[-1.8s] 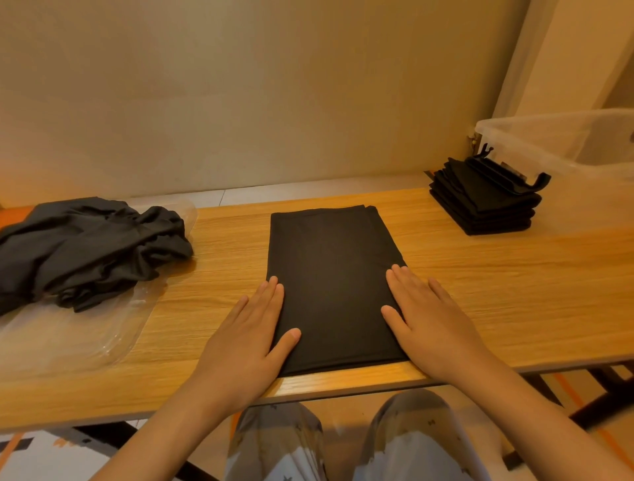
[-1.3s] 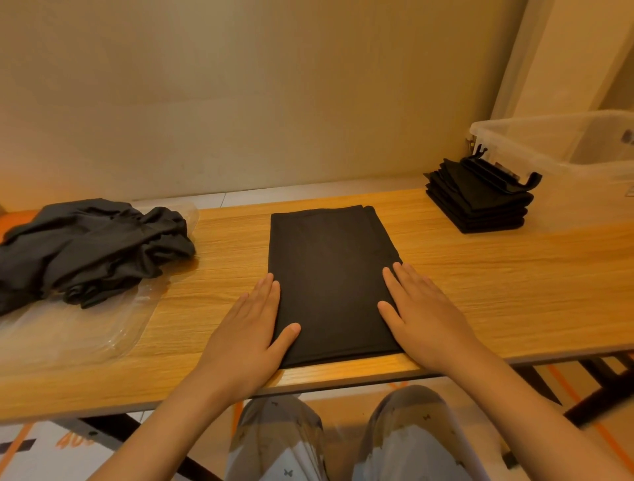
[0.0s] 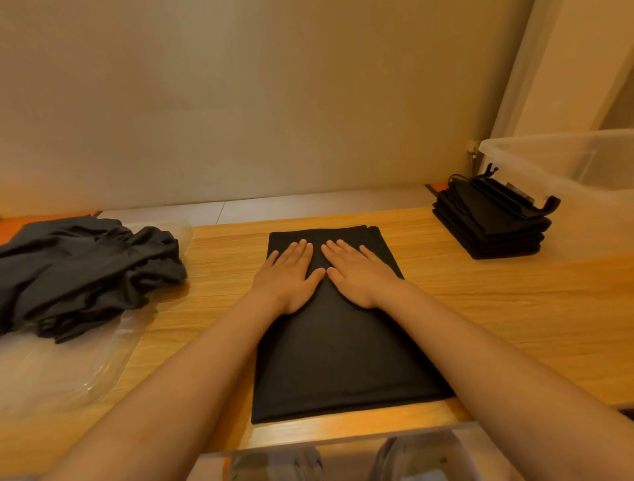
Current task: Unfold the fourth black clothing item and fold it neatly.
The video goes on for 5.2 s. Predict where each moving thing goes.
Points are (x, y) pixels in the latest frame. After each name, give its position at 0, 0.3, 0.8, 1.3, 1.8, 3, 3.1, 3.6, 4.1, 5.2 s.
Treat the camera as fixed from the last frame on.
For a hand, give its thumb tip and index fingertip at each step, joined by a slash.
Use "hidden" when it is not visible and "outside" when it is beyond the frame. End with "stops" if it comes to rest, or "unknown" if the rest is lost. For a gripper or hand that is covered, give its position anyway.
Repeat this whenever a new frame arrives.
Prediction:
black sleeveless top: (339, 315) (340, 310) (339, 312) (342, 315) (340, 318) (346, 315) (344, 321) (346, 339) (350, 284) (342, 281)
left hand: (320, 265)/(309, 239) (287, 263)/(278, 239) (289, 259)/(278, 238) (318, 242)/(309, 216) (296, 244)/(288, 223) (288, 457)/(299, 375) (281, 455)/(296, 383) (264, 451)/(297, 405) (278, 238)/(287, 236) (267, 241)/(271, 235)
right hand: (328, 265)/(324, 240) (363, 256)/(364, 234) (363, 258)/(363, 235) (329, 232)/(327, 212) (351, 232)/(351, 217) (401, 438)/(386, 366) (407, 434)/(387, 371) (434, 433)/(399, 394) (381, 234)/(375, 237) (374, 223)/(371, 217)

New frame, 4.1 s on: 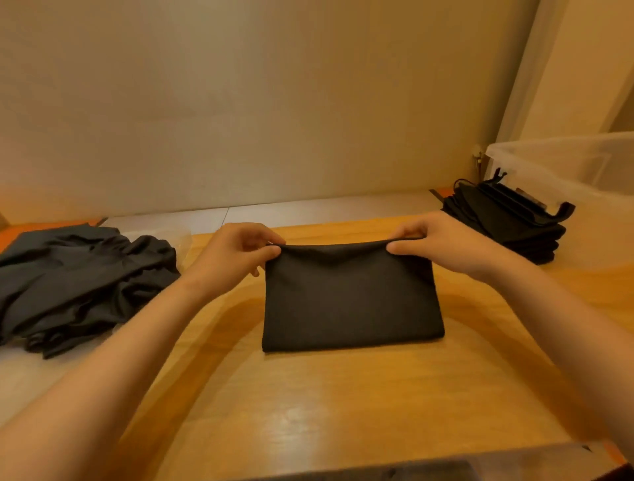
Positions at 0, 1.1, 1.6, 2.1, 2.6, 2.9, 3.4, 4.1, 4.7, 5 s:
black sleeveless top: (352, 296) (344, 291) (344, 292) (329, 293) (332, 299) (338, 295) (333, 287) (330, 291) (343, 277) (341, 276)
left hand: (277, 247)/(286, 245) (267, 249)/(270, 244) (267, 254)/(269, 250) (314, 246)/(313, 221) (320, 266)/(315, 238) (302, 263)/(301, 241) (332, 271)/(330, 241) (311, 258)/(303, 224) (283, 267)/(293, 258) (288, 274)/(318, 261)
right hand: (384, 243)/(378, 246) (377, 230)/(374, 225) (374, 239)/(373, 234) (329, 243)/(323, 226) (322, 264)/(315, 241) (351, 251)/(351, 233) (330, 265)/(327, 235) (334, 243)/(334, 219) (350, 256)/(344, 224) (340, 261)/(332, 234)

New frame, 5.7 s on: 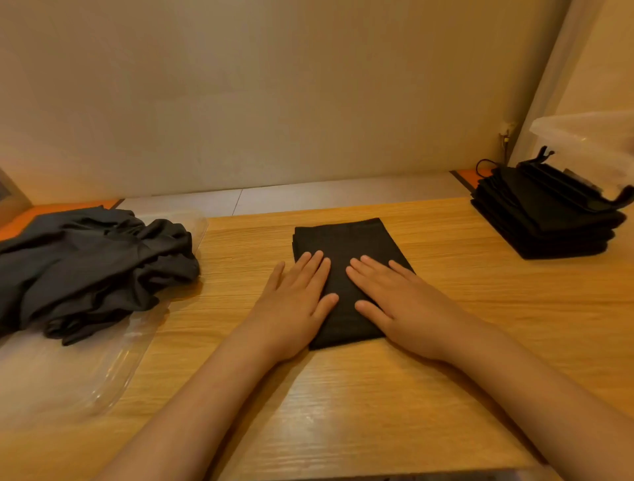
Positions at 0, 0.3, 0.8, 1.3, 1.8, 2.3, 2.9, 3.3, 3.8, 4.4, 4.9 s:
black sleeveless top: (344, 282) (359, 343) (372, 415) (376, 423) (379, 425) (367, 336) (365, 335) (364, 338) (362, 339) (356, 343) (362, 384)
left hand: (334, 289)/(330, 251) (372, 454)/(378, 359) outside/(342, 455) (314, 480)/(341, 455) outside (298, 293)/(309, 267) (305, 295)/(309, 297) (320, 298)/(322, 299) (318, 301)/(318, 304) (351, 348)/(336, 291) outside/(345, 357)
right hand: (351, 296)/(342, 256) (372, 420)/(361, 361) outside/(410, 440) outside/(415, 458) outside/(431, 446) (421, 301)/(405, 288) (418, 305)/(416, 282) (406, 282)/(402, 272) (405, 285)/(400, 278) (367, 336)/(362, 287) outside/(370, 363)

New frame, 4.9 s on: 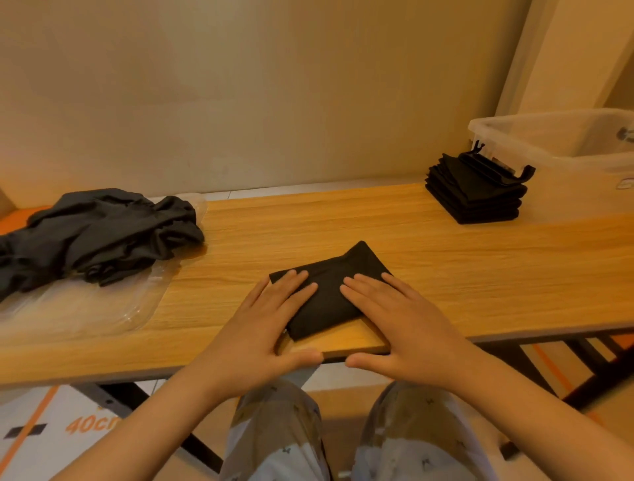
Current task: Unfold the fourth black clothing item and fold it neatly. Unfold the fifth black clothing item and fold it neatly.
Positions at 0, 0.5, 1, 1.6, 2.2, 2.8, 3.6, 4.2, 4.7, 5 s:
black sleeveless top: (330, 291) (336, 315) (346, 296) (352, 290) (357, 292) (377, 241) (417, 207) stops
left hand: (325, 351)/(319, 276) (300, 319)/(313, 303) (311, 276)/(306, 269) (336, 247)/(330, 212) (356, 297)/(353, 255) (368, 244)/(383, 219) (404, 199)/(410, 184) (401, 200)/(404, 185) (390, 203)/(382, 178) (252, 222)/(249, 184)
right hand: (342, 358)/(337, 283) (369, 315)/(352, 302) (372, 280)/(375, 255) (366, 268)/(358, 250) (374, 324)/(367, 290) (395, 261)/(381, 235) (406, 210)/(410, 194) (398, 219)/(403, 202) (399, 220)/(404, 195) (270, 241)/(270, 214)

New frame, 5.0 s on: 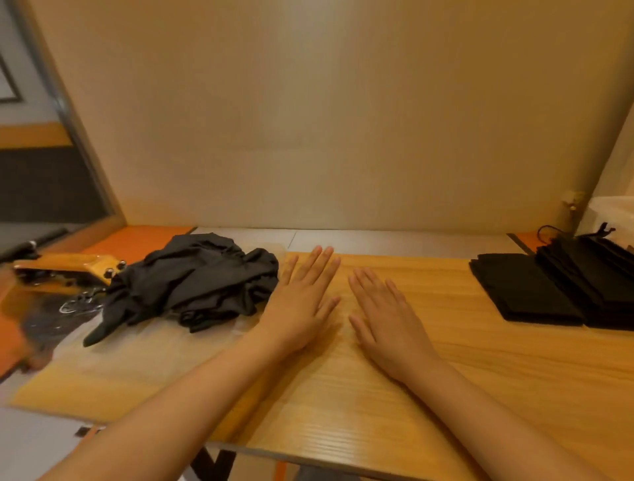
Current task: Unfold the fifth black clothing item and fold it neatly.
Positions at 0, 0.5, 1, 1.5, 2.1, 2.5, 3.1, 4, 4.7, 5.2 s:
black V-neck sleeveless top: (188, 281) (227, 282) (229, 242) (259, 240) (360, 223) (491, 252) (395, 251) (383, 242) (400, 206) (424, 180)
left hand: (337, 293)/(337, 251) (200, 279)/(202, 283) (192, 140)/(194, 153) outside/(298, 10) (354, 137)/(373, 113) (350, 30)/(364, 40) outside outside outside outside
right hand: (350, 314)/(351, 281) (240, 273)/(241, 278) (260, 125)/(259, 144) outside outside outside (606, 30)/(606, 62) outside/(554, 3) outside outside

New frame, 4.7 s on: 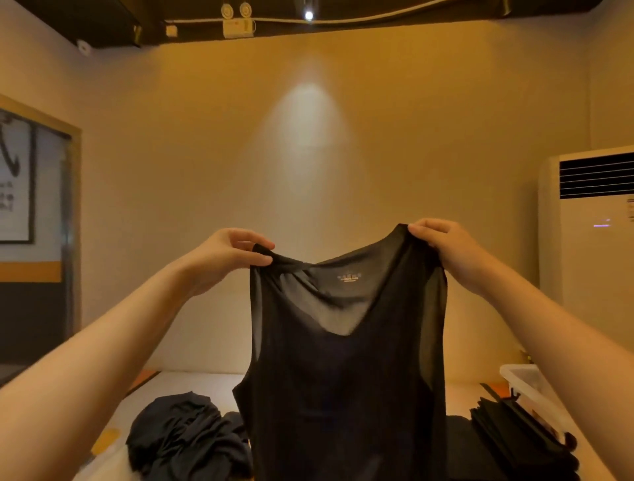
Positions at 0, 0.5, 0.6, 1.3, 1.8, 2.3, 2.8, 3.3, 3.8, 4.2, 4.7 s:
black V-neck sleeveless top: (347, 382) (358, 374) (361, 356) (391, 282) (365, 383) (368, 480) outside outside outside outside outside
left hand: (270, 262)/(276, 253) (276, 200)/(276, 227) (272, 171)/(272, 200) (294, 102)/(298, 122) (321, 283)/(317, 295) (345, 446)/(332, 417) (330, 465)/(316, 433) outside/(306, 479) outside outside outside
right hand: (405, 226)/(401, 241) (432, 198)/(432, 217) (442, 169)/(440, 190) (480, 105)/(469, 128) (403, 291)/(404, 298) (386, 437)/(386, 412) (380, 472)/(385, 443) outside/(378, 480) outside outside outside

